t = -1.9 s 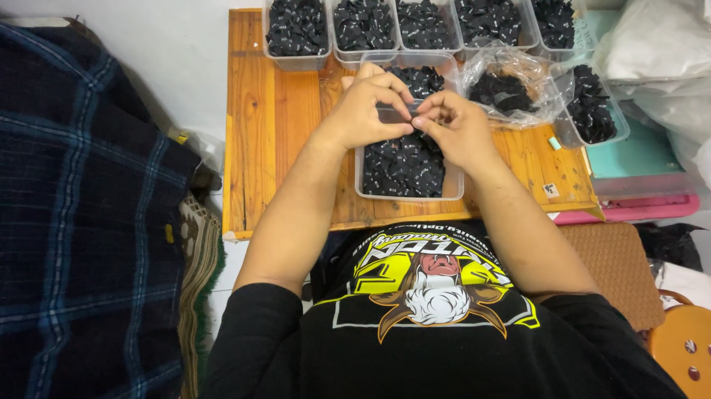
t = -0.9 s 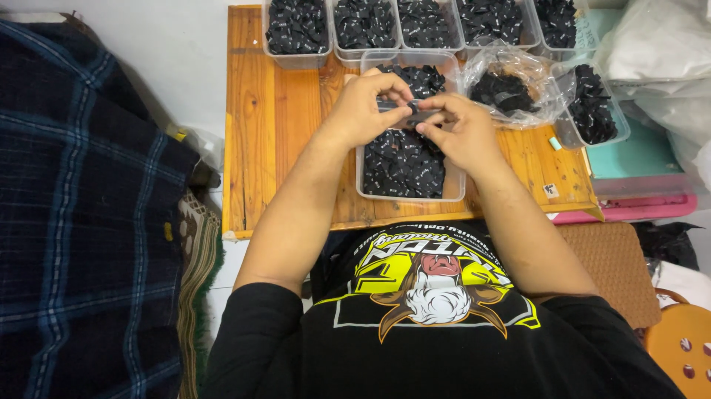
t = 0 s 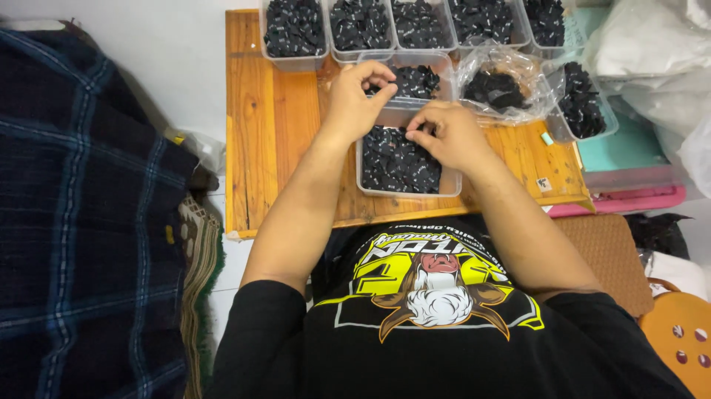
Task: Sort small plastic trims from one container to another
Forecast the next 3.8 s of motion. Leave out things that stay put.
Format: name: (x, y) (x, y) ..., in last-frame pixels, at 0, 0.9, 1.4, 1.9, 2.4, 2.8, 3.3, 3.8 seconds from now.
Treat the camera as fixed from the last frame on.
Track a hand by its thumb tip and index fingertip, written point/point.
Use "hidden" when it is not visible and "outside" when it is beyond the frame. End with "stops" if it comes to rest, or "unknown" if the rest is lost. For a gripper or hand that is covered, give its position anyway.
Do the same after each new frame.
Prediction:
left hand: (394, 86)/(396, 82) (406, 124)/(406, 111) (399, 109)/(405, 108) (407, 127)/(407, 115) (411, 129)/(412, 110) (406, 119)/(411, 109) (402, 115)/(406, 105) (406, 125)/(414, 107)
right hand: (406, 134)/(410, 133) (411, 122)/(408, 114) (407, 167)/(406, 141) (408, 121)/(406, 119) (411, 115)/(416, 116) (408, 118)/(410, 118) (416, 119)/(408, 99) (413, 125)/(413, 97)

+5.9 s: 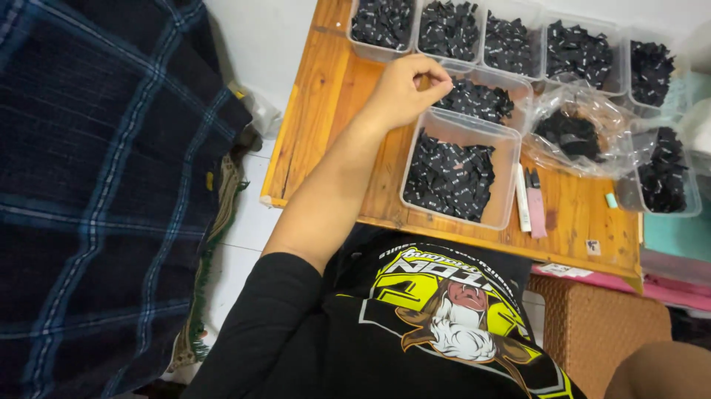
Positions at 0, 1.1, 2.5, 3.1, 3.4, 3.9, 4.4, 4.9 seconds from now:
small black plastic trim: hidden hidden hidden hidden (454, 139) (477, 122) (470, 89) hidden
left hand: (449, 84)/(449, 85) (443, 76)/(444, 74) (437, 112)/(449, 109) (450, 113)/(459, 108) (464, 119)/(466, 116) (471, 122)/(474, 118) (469, 91)/(473, 87) (477, 96)/(482, 88)

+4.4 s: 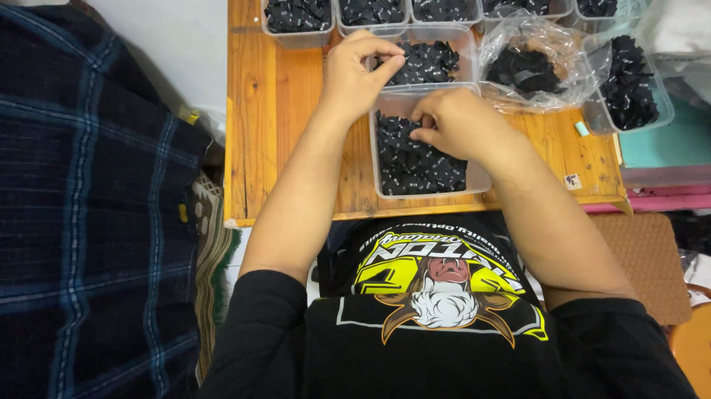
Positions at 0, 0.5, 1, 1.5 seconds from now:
left hand: (401, 58)/(403, 54) (408, 62)/(410, 52) (401, 111)/(411, 105) (403, 103)/(413, 93)
right hand: (413, 137)/(417, 122) (419, 140)/(414, 142) (414, 116)/(416, 116) (405, 113)/(421, 116)

